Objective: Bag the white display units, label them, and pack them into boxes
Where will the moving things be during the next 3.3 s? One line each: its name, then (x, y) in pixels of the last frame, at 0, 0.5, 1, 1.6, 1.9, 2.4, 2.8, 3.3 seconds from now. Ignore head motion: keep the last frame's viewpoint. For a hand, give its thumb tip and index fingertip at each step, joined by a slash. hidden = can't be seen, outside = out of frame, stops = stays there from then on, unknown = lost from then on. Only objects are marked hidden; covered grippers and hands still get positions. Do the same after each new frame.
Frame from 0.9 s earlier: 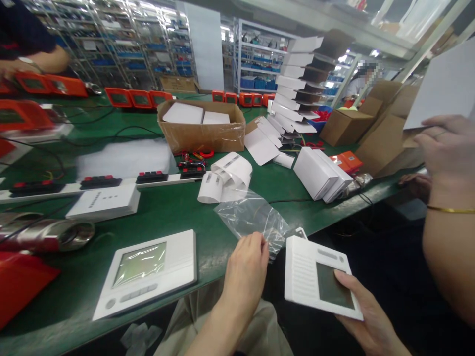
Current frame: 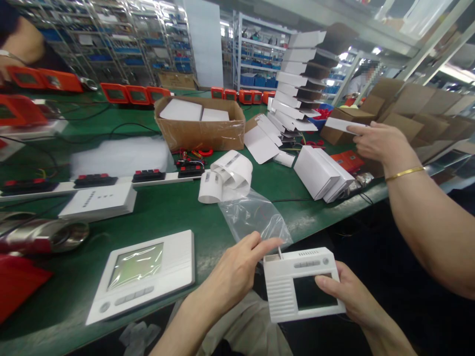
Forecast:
white display unit: (303, 285) (304, 277) (307, 273) (304, 267) (299, 267) (288, 264) (282, 263) (284, 259)
clear plastic bag: (254, 220) (247, 221) (249, 219) (237, 224) (238, 225) (231, 231) (227, 232) (227, 229)
left hand: (252, 257)/(279, 242) (252, 257)/(273, 239) (258, 253)/(267, 231) (255, 257)/(264, 244) (249, 265)/(259, 257) (245, 274)/(252, 279) (248, 271)/(254, 281) (263, 257)/(269, 259)
right hand: (315, 278)/(302, 265) (317, 269)/(306, 263) (315, 262)/(303, 264) (313, 258)/(301, 259) (307, 258)/(296, 257) (298, 257)/(292, 253) (294, 257)/(287, 251) (296, 259)/(293, 246)

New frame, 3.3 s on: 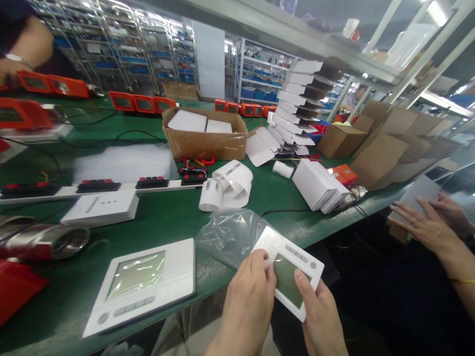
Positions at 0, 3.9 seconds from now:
white display unit: (286, 269) (242, 234)
clear plastic bag: (232, 237) (242, 240)
orange meter with steel valve: (22, 279) outside
left hand: (265, 267)/(271, 269) outside
right hand: (297, 269)/(293, 257) (156, 292)/(148, 284)

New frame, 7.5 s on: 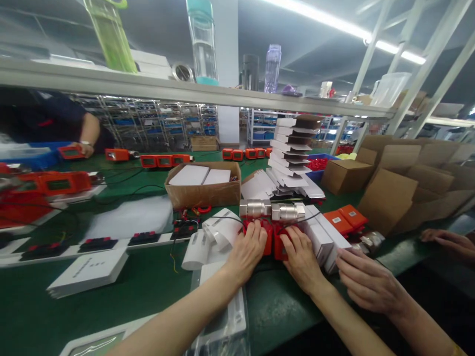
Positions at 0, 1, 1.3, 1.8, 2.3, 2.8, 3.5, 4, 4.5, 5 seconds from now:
clear plastic bag: hidden hidden hidden (110, 229) (127, 226) (50, 240) outside hidden hidden outside
orange meter with steel valve: (256, 226) (256, 235) (257, 239) stops
white instruction leaflet: (89, 269) (89, 269) (89, 269) (89, 269) (89, 269) (89, 269) hidden hidden (78, 282) (94, 278)
left hand: (256, 241)/(263, 231) (256, 258)/(259, 258) (147, 264)/(165, 252) (10, 291)/(36, 283) (2, 305)/(29, 295) outside outside outside unknown
right hand: (289, 253)/(279, 236) (279, 252)/(279, 243) unknown

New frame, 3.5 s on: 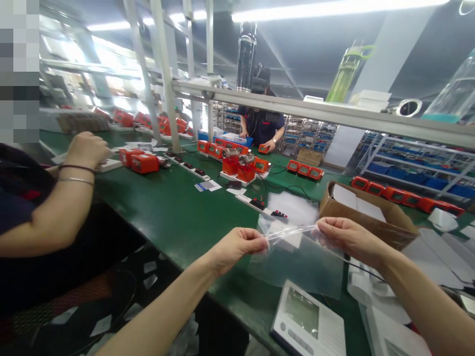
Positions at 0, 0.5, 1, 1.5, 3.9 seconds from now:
white display unit: (308, 321) (308, 321) (308, 321) (308, 321) (280, 256)
clear plastic bag: (297, 257) (258, 231) (217, 238) (257, 261) (259, 313)
white instruction leaflet: hidden hidden (280, 231) (280, 232) (302, 260)
left hand: (271, 243)/(266, 249) (273, 236)/(257, 247) (216, 244)/(211, 244) (238, 267)/(248, 278) (276, 247)/(288, 259)
right hand: (318, 224)/(316, 236) (274, 229)/(279, 228) (280, 240)/(283, 225) (284, 240)/(286, 235) (316, 263)/(310, 260)

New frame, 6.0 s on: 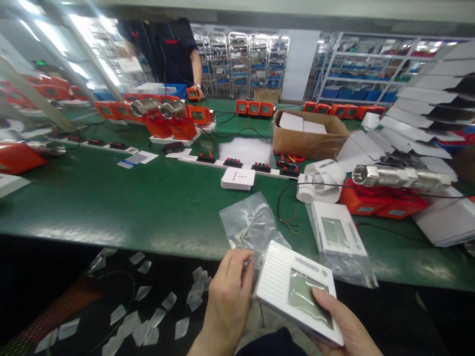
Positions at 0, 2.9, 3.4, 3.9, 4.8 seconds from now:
white display unit: (298, 291) (269, 277) (268, 275) (267, 273) (269, 250)
clear plastic bag: (250, 225) (230, 252) (233, 248) (236, 245) (261, 240)
left hand: (250, 261)/(255, 259) (287, 280)/(295, 263) unknown
right hand: (311, 284)/(301, 290) (294, 283)/(280, 274) unknown

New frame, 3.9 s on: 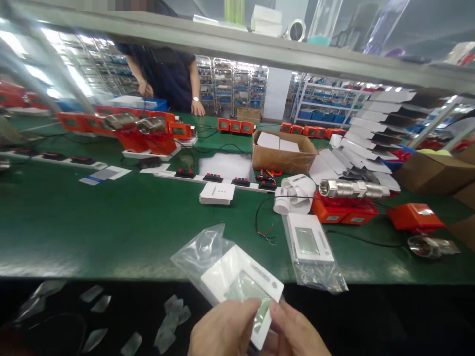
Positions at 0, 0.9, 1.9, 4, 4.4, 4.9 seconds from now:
white display unit: (242, 289) (246, 265) (237, 248) (260, 221) (254, 215) (252, 213)
clear plastic bag: (212, 262) (238, 255) (237, 249) (260, 222) (254, 217) (252, 214)
left hand: (253, 320)/(262, 305) (234, 312)/(242, 307) (218, 281)/(217, 292) (241, 216)/(242, 218) (233, 213)/(236, 217) (233, 213)/(237, 217)
right hand: (267, 304)/(250, 298) (261, 287)/(269, 302) (268, 249)/(269, 264) (282, 192)/(282, 195) (261, 146)/(265, 142) (264, 144)/(267, 139)

